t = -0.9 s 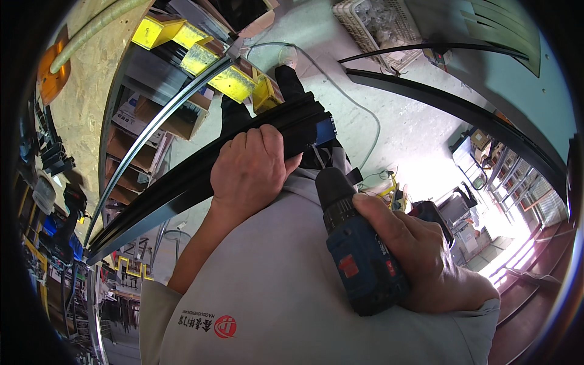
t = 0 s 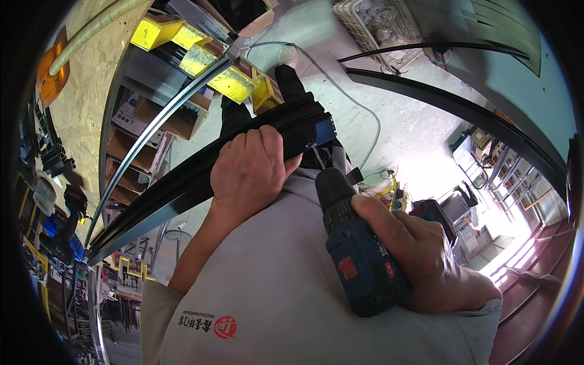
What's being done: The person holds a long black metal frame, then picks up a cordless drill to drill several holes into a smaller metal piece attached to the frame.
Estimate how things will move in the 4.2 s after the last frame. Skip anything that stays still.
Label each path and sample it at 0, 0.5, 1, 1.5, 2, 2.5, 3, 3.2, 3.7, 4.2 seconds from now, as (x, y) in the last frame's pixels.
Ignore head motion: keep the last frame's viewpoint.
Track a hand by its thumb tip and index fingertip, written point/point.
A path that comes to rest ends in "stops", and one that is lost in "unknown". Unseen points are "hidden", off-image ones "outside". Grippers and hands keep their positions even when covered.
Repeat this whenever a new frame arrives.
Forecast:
right hand: (365, 259)/(361, 195) (363, 261)/(361, 194) (362, 266)/(361, 199) (363, 261)/(360, 194) (366, 259)/(359, 195) (364, 260)/(357, 197) (358, 262)/(356, 196) (356, 263)/(354, 196) (359, 257)/(352, 191) (372, 269)/(372, 205)

